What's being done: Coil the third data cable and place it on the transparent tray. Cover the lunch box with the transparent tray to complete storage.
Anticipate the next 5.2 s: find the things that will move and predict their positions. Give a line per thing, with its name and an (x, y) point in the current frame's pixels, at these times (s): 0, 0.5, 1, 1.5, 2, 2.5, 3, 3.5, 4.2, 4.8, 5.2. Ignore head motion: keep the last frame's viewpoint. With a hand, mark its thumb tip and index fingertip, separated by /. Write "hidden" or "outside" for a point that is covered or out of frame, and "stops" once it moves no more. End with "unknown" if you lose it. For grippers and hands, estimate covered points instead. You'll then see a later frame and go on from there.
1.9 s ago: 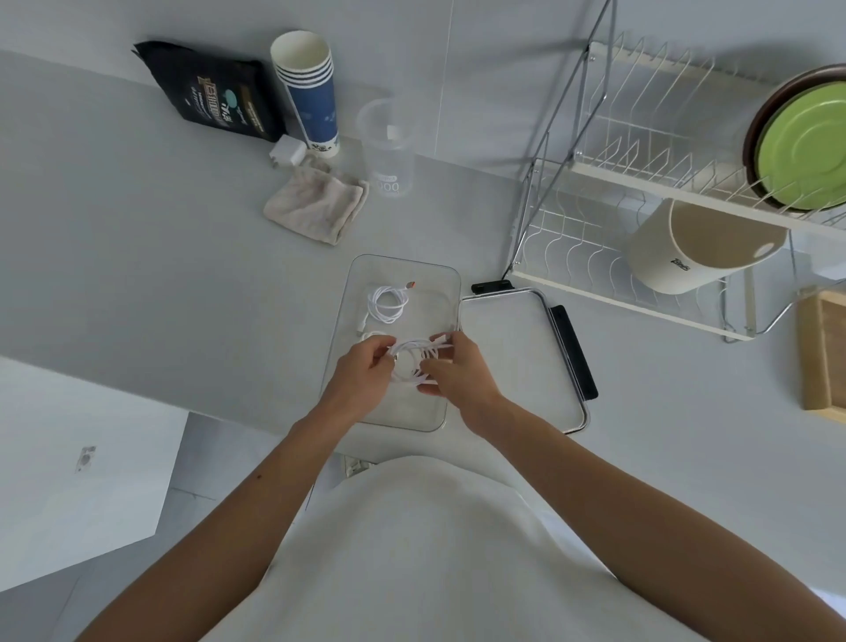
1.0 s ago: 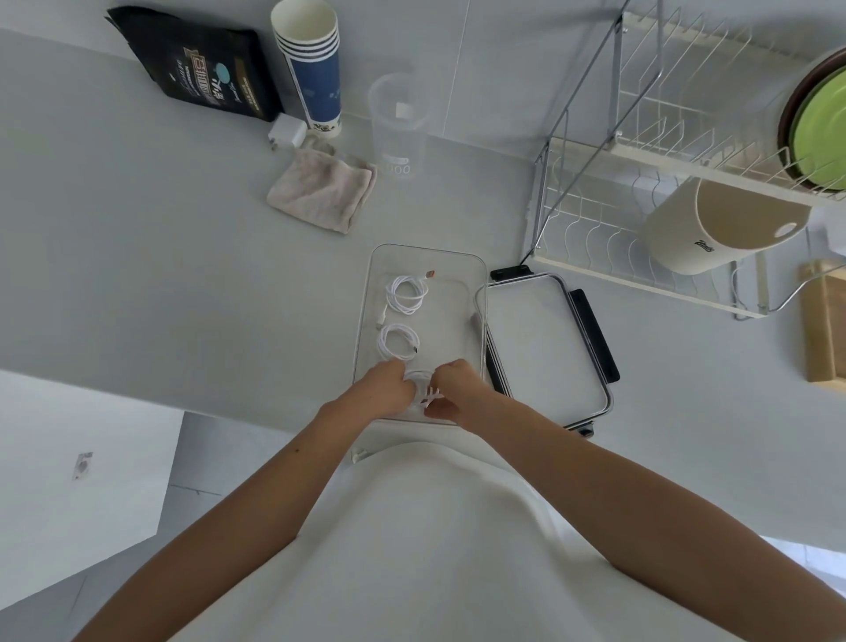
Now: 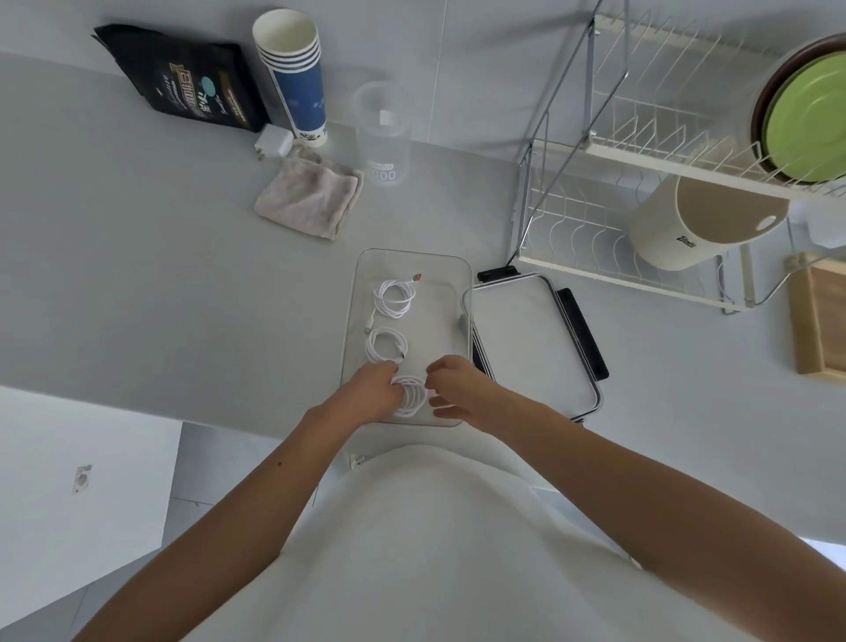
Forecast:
transparent lid with black clips: (533, 349) (533, 349) (539, 356) (533, 355) (536, 374) (547, 381) (547, 372) (551, 319) (513, 260) (451, 299) (417, 322)
left hand: (397, 379)/(399, 370) (490, 328)/(492, 312) (537, 364)/(489, 340) (518, 367)/(478, 363) (505, 385)/(480, 383) (510, 392)/(491, 388) (508, 385)/(505, 382) (501, 340)/(495, 324) (419, 284)/(459, 278) (373, 314)/(368, 265) (347, 340)/(344, 282)
right hand: (434, 382)/(427, 375) (545, 331)/(542, 314) (585, 347)/(595, 334) (581, 357)/(588, 349) (592, 373)/(594, 359) (600, 373)/(606, 355) (601, 359)/(606, 348) (612, 321)/(606, 310) (616, 263)/(596, 245) (525, 284)/(525, 262) (475, 348)/(485, 292)

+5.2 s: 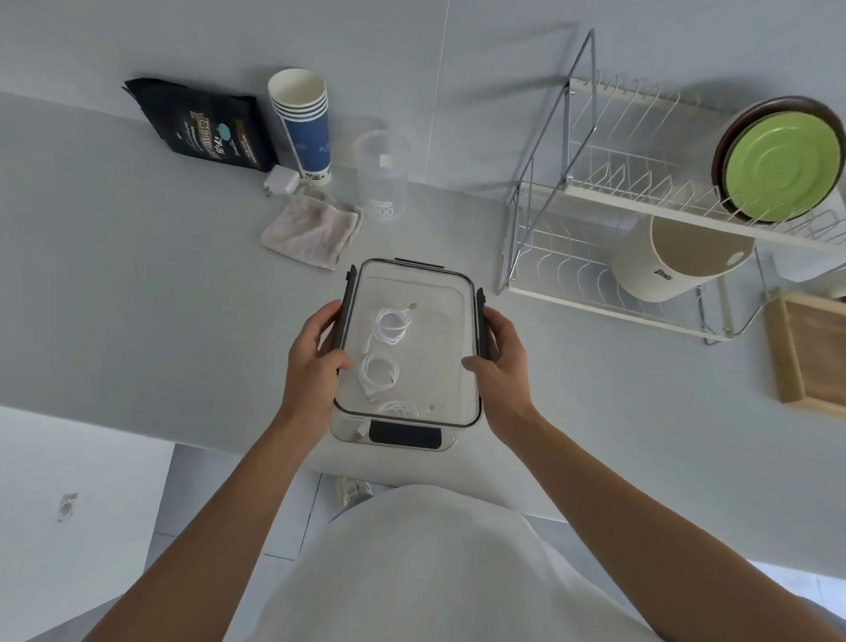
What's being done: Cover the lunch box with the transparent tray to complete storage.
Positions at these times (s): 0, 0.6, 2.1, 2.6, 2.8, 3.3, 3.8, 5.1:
transparent lid with black clips: (411, 344) (402, 358) stops
left hand: (344, 360)/(343, 306) (338, 356)/(335, 322) (343, 370)/(341, 334) (342, 368)/(335, 326) (345, 369)/(337, 326) (342, 364)/(327, 326) (358, 366)/(335, 340) (411, 465)/(398, 363)
right hand: (465, 370)/(475, 317) (447, 380)/(469, 330) (459, 384)/(468, 336) (466, 381)/(475, 333) (466, 376)/(483, 334) (454, 372)/(459, 386) (459, 370)/(454, 369) (415, 330)/(429, 269)

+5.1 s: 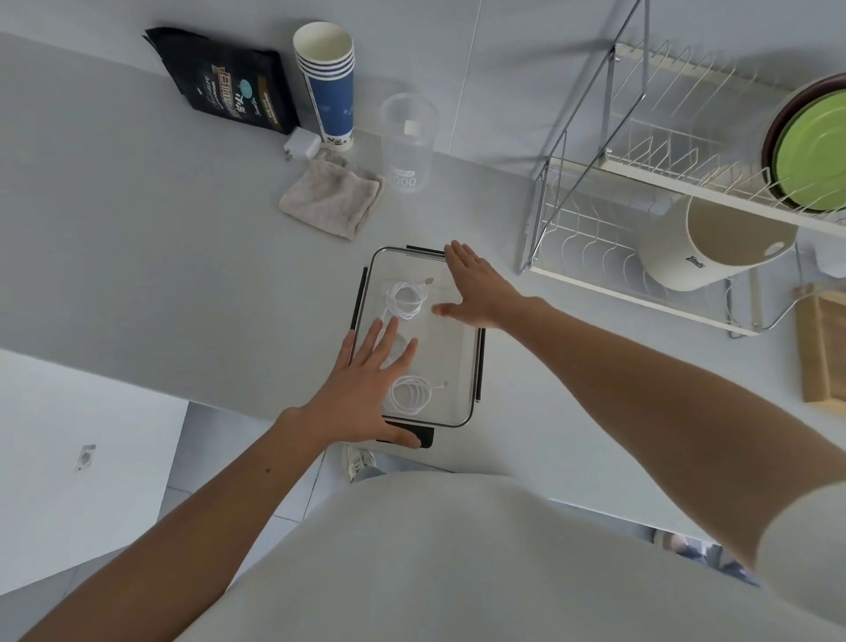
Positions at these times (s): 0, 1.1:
right hand: (433, 305)/(451, 243) (439, 287)/(452, 247)

